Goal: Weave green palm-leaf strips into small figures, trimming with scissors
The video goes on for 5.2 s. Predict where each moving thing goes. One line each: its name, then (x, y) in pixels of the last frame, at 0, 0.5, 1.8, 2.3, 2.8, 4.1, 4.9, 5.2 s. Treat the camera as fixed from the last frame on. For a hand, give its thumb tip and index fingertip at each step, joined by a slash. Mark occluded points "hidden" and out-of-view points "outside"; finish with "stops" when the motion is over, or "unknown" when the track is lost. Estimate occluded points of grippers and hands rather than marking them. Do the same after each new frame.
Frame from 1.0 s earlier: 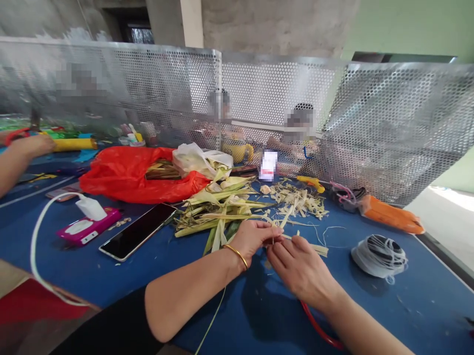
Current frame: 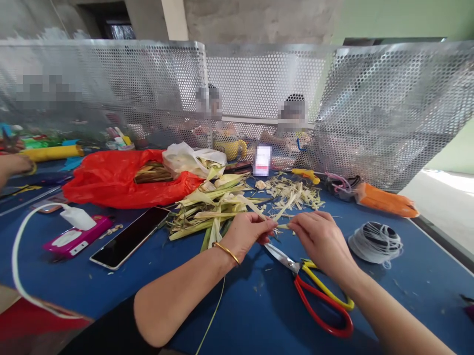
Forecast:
woven palm-leaf strip figure: (277, 226) (284, 240) (284, 245) (285, 247) (289, 244) (274, 221) (272, 225) (281, 235)
left hand: (281, 222)/(274, 227) (292, 237)/(284, 244) (293, 245)/(290, 256) (297, 261)/(291, 274) (290, 231)/(295, 250) (281, 220)/(279, 221) (282, 220)/(275, 224) (286, 223)/(288, 237)
right hand: (290, 223)/(291, 233) (283, 224)/(287, 237) (291, 217)/(288, 233) (279, 236)/(282, 240) (306, 209)/(301, 218) (276, 236)/(283, 254) (281, 232)/(287, 246) (295, 216)/(292, 224)

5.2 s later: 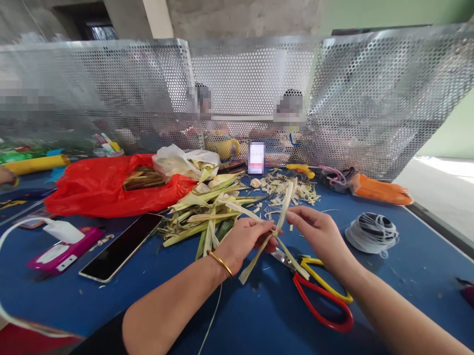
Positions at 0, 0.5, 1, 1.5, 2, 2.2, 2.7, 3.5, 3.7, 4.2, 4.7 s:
woven palm-leaf strip figure: (276, 233) (279, 243) (286, 249) (279, 237) (275, 228) (284, 218) (276, 227) (265, 224) (266, 223) (276, 238) (258, 225)
left hand: (280, 220)/(283, 234) (292, 256)/(288, 274) (292, 234)/(294, 255) (287, 239)/(284, 245) (277, 230)/(274, 217) (274, 223)/(270, 222) (279, 223)/(278, 230) (269, 216)/(268, 215) (275, 221)/(274, 222) (284, 232)/(284, 253) (259, 215)/(267, 216)
right hand: (289, 212)/(287, 221) (275, 230)/(277, 239) (294, 210)/(288, 215) (278, 222)/(284, 235) (273, 227)/(276, 236) (285, 216)/(286, 226) (284, 223)/(283, 222) (271, 241)/(280, 257) (276, 235)/(277, 236) (288, 224)/(291, 233) (268, 247)/(267, 255)

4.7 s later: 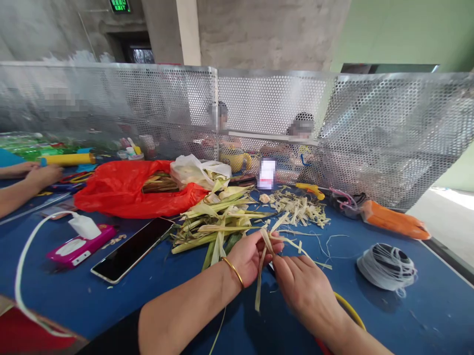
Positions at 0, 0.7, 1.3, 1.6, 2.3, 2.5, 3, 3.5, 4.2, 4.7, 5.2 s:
woven palm-leaf strip figure: (267, 243) (278, 248) (281, 247) (268, 236) (288, 250) (286, 251) (273, 240) (272, 234) (281, 248) (282, 249) (287, 257)
left hand: (269, 233)/(277, 235) (285, 240)/(290, 247) (290, 246)/(289, 246) (276, 234)/(273, 237) (302, 260)/(297, 264) (303, 265)/(295, 265) (281, 241)/(277, 243) (279, 234)/(277, 238) (285, 246)/(274, 241) (288, 250)/(278, 246) (290, 263)/(289, 262)
right hand: (277, 268)/(275, 276) (291, 256)/(284, 255) (287, 241)/(285, 249) (288, 255)/(273, 241) (294, 247)/(290, 256) (292, 247)/(288, 260) (295, 248)/(290, 250) (291, 238)/(284, 249) (297, 239)/(292, 239) (289, 249)/(291, 261) (290, 247)/(285, 246)

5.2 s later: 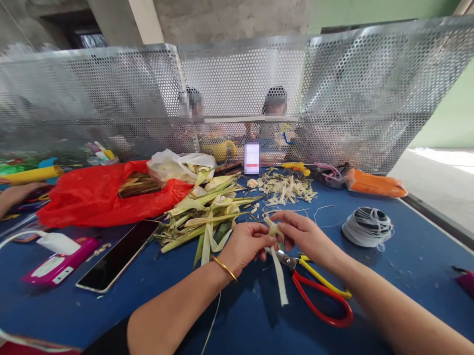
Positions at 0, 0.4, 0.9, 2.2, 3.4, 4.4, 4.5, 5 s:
woven palm-leaf strip figure: (274, 236) (281, 245) (288, 247) (269, 230) (266, 227) (268, 231) (268, 232) (281, 255)
left hand: (278, 240)/(277, 239) (286, 251)/(285, 260) (294, 250)/(289, 267) (276, 226)/(274, 236) (271, 224)/(272, 224) (275, 226)/(268, 236) (275, 226)/(274, 238) (292, 256)/(285, 271)
right hand: (275, 226)/(271, 226) (275, 225)/(283, 235) (285, 209)/(291, 223) (293, 208)/(289, 204) (261, 279)/(259, 273) (276, 237)/(288, 254) (280, 229)/(285, 245) (272, 228)/(283, 238)

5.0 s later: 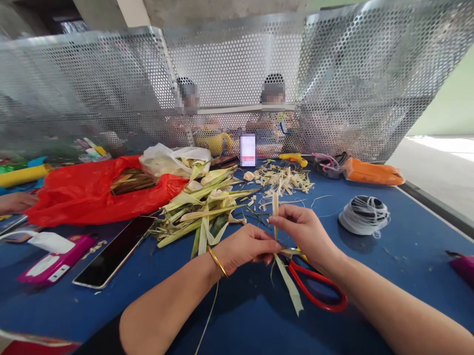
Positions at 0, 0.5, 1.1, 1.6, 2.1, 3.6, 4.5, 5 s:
woven palm-leaf strip figure: (276, 247) (269, 236) (261, 215) (261, 216) (260, 216) (274, 238) (268, 223) (266, 215)
left hand: (287, 246)/(281, 262) (277, 220)/(277, 244) (269, 214)/(270, 219) (271, 218)/(268, 216) (266, 218)/(267, 213) (281, 237)/(282, 249) (267, 209)/(278, 227) (271, 215)/(273, 219)
right hand: (267, 219)/(279, 229) (277, 233)/(281, 241) (273, 226)/(263, 223) (265, 245)/(266, 249) (265, 245)/(255, 242) (273, 216)/(276, 219) (288, 200)/(287, 213) (270, 220)/(271, 227)

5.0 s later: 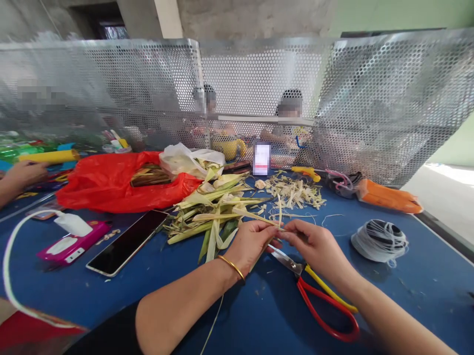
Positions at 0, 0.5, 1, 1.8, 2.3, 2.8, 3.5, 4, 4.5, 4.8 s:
woven palm-leaf strip figure: (279, 227) (295, 221) (287, 231) (272, 223) (283, 243) (273, 234) (273, 227) (281, 230) (267, 223) (274, 228)
left hand: (285, 228)/(286, 232) (255, 208)/(265, 206) (281, 235)/(289, 236) (276, 221)/(275, 221) (293, 257)/(296, 264) (281, 226)/(281, 235) (286, 228)/(285, 227) (289, 233)/(287, 226) (274, 221)/(270, 219) (285, 234)/(286, 233)
right hand: (283, 232)/(283, 240) (301, 218)/(299, 225) (295, 227)/(290, 226) (278, 241)/(283, 257) (278, 237)/(277, 235) (283, 244)/(280, 248) (277, 248)/(267, 242) (291, 226)/(292, 237) (281, 237)/(272, 235) (288, 233)/(278, 233)

